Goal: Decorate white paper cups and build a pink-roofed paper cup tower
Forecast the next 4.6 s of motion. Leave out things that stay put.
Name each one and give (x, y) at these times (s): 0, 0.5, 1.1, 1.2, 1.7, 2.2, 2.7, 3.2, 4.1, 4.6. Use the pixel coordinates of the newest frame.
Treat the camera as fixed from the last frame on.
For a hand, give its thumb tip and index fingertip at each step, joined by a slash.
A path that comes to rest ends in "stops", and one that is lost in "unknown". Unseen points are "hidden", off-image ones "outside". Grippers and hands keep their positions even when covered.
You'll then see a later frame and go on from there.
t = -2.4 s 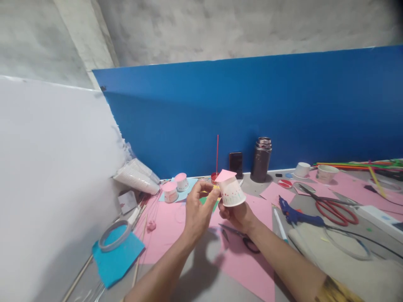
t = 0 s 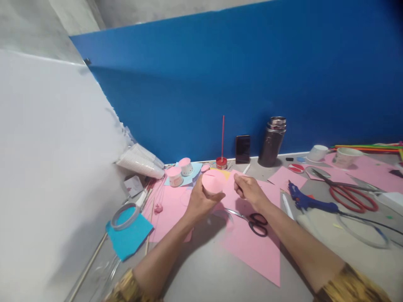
white patterned paper cup: (213, 192) (211, 189) (216, 194) (217, 195) (217, 193) (223, 202) (235, 202) (246, 203) (241, 207) (245, 208)
pink paper cone roof: (213, 180) (210, 178) (215, 178) (215, 178) (215, 176) (219, 189) (225, 189) (230, 189) (229, 196) (233, 198)
black-handled scissors: (249, 220) (248, 219) (244, 188) (242, 188) (247, 183) (243, 194) (258, 198) (268, 199) (263, 203) (266, 204)
left hand: (223, 193)/(213, 175) (218, 193)/(206, 169) (225, 197)/(208, 170) (226, 198)/(210, 170) (228, 199)/(214, 173) (231, 205)/(202, 172) (229, 211)/(219, 172) (220, 179)/(238, 184) (224, 190)/(232, 186) (227, 197)/(233, 186)
right hand: (233, 178)/(236, 192) (265, 227)/(263, 225) (252, 191)/(253, 187) (248, 189)/(250, 187) (247, 186)/(251, 185) (234, 199)/(237, 205) (248, 206)/(248, 210) (264, 205)/(266, 209) (248, 207)/(252, 211) (251, 207)/(253, 212)

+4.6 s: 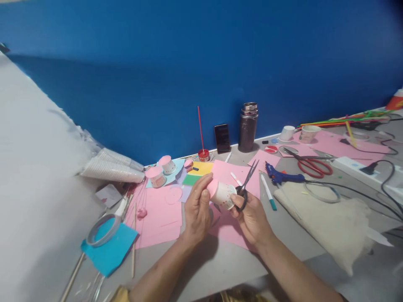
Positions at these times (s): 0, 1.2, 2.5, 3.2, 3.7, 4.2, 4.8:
pink paper cone roof: (213, 188) (210, 191) (208, 194) (206, 199) (206, 198) stops
left hand: (206, 189)/(212, 177) (214, 196)/(212, 177) (205, 186)/(199, 172) (198, 191)/(214, 185) (201, 186)/(216, 183) (201, 184)/(217, 184) (194, 183)/(205, 170)
right hand: (229, 194)/(234, 197) (226, 197)/(233, 200) (230, 199)/(232, 202) (226, 204)/(231, 201) (225, 209)/(229, 202) unknown

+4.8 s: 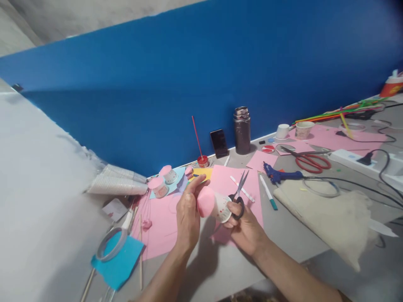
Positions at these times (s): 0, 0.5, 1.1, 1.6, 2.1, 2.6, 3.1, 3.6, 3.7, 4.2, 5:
white patterned paper cup: (221, 207) (212, 196) (199, 192) (193, 193) (190, 204) stops
pink paper cone roof: (206, 201) (216, 241) (216, 241) (216, 241) (216, 241) (221, 234) (190, 228) (204, 231) (206, 230) (201, 231) (200, 219)
black-handled scissors: (238, 195) (235, 192) (238, 192) (261, 218) (255, 225) (240, 216) (239, 217) (222, 213) (224, 213) (223, 214) (221, 237)
left hand: (190, 191)/(202, 177) (186, 188)/(198, 184) (205, 198)/(195, 182) (199, 199)/(193, 187) (207, 228)/(200, 245) (208, 231)/(209, 238) (190, 228)/(188, 234) (199, 240)/(204, 248) (197, 241)/(194, 235) (194, 233)/(200, 226) (194, 223)/(195, 213)
right hand: (227, 203)/(230, 210) (223, 198)/(229, 204) (235, 202)/(237, 195) (257, 227)/(260, 228) (249, 233)/(254, 235) (233, 234)/(237, 227) (232, 234)/(235, 230) (211, 229)/(216, 225) (212, 230)/(219, 224) (216, 232)/(218, 229) (222, 256)/(225, 260)

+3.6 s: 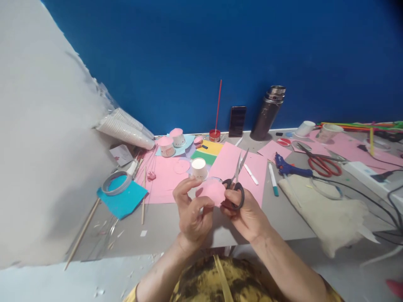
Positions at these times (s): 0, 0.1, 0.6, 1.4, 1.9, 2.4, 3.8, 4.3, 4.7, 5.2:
pink paper cone roof: (213, 193) (216, 193) (211, 191) (208, 183) (207, 184) (218, 195) (203, 198) stops
black-handled scissors: (236, 182) (237, 183) (236, 183) (228, 202) (227, 202) (246, 184) (228, 208) (227, 208) (227, 207) (228, 211)
left hand: (206, 199)/(211, 205) (203, 199)/(205, 193) (206, 191)/(209, 187) (202, 184)/(203, 176) (201, 184)/(204, 175) (216, 192)/(216, 191) (202, 189)/(198, 195) stops
right hand: (223, 192)/(225, 191) (223, 193)/(228, 191) (229, 195)/(225, 195) (231, 215)/(225, 221) (227, 216)/(226, 222) (232, 199)/(231, 192) (235, 221)/(230, 231) (233, 223)/(231, 232) (235, 222)/(231, 233) (229, 228)/(234, 233)

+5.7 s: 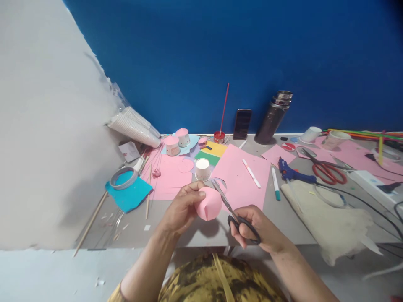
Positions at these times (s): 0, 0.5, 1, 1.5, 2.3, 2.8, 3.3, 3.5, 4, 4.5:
pink paper cone roof: (208, 203) (209, 203) (210, 204) (209, 203) (215, 200) (218, 190) (228, 177) (229, 178) (218, 165) (232, 176)
black-handled scissors: (232, 214) (233, 215) (233, 215) (233, 214) (244, 202) (245, 200) (245, 205) stops
left hand: (209, 194)/(202, 198) (209, 195)/(203, 199) (209, 195)/(202, 199) (209, 195)/(203, 198) (212, 196)/(211, 199) (212, 195)/(216, 197) (218, 185)/(230, 187) (216, 184)/(224, 186) (200, 179)/(192, 160) (207, 172)/(200, 164)
right hand: (241, 229)/(235, 238) (233, 232)/(239, 239) (238, 232)/(238, 240) (232, 230)/(240, 237) (244, 212)/(253, 219) (256, 211)/(255, 206) (243, 178)/(244, 187) (242, 184)/(238, 179) (222, 165)/(225, 174) (256, 172)/(252, 171)

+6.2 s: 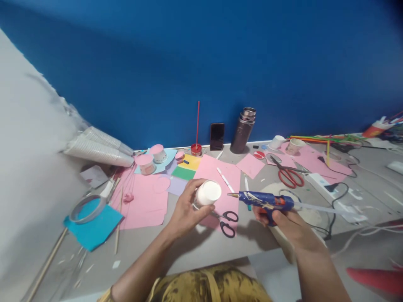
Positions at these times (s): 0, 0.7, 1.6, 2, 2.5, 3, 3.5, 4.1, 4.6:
white patterned paper cup: (208, 195) (213, 197) (212, 196) (213, 198) (217, 201) (218, 206) stops
blue hot glue gun: (266, 201) (264, 202) (263, 207) (262, 210) (259, 210) (258, 208) (260, 205) (259, 202) (262, 201)
left hand: (212, 205)/(208, 185) (216, 208)/(214, 188) (214, 207)/(212, 187) (215, 208)/(215, 189) (220, 211)/(220, 191) (220, 217)/(225, 194) (221, 218)/(225, 195) (220, 219)/(225, 195) (216, 219)/(224, 195)
right hand: (270, 210)/(257, 214) (268, 212)/(256, 217) (267, 217)/(256, 220) (265, 220)/(258, 227) (262, 220)/(254, 227) (262, 219)/(254, 224) (263, 216)/(254, 223) (262, 213)/(253, 218) (264, 210)/(255, 215)

